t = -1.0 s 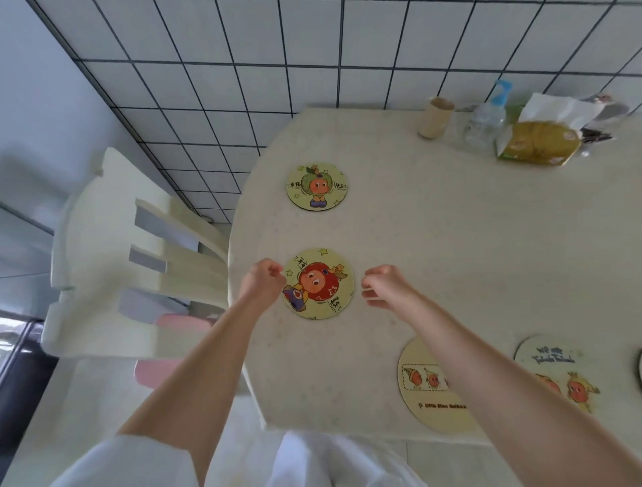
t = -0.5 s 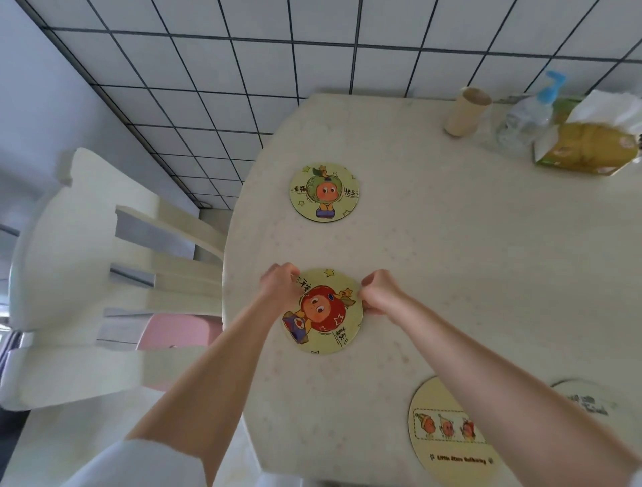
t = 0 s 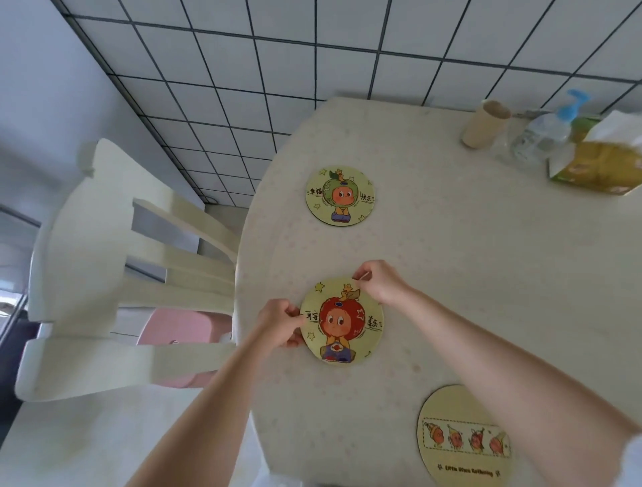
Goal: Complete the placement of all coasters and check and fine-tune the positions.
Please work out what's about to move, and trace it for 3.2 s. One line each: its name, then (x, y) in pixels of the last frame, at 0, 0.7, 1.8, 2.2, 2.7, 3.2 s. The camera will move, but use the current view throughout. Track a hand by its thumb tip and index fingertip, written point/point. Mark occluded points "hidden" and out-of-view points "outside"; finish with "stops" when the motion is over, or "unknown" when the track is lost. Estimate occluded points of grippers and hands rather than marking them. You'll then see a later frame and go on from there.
round coaster with green melon cartoon character: (340, 196) (340, 196) (342, 204) (345, 208) stops
left hand: (303, 321)/(298, 320) (299, 245)/(300, 237) (305, 213)/(308, 208) (308, 213)/(311, 211) (304, 240)/(307, 234) (359, 409)/(360, 389)
right hand: (359, 280)/(352, 279) (387, 231)/(383, 225) (379, 208)/(374, 208) (384, 211)/(382, 216) (399, 239)/(395, 238) (464, 421)/(456, 404)

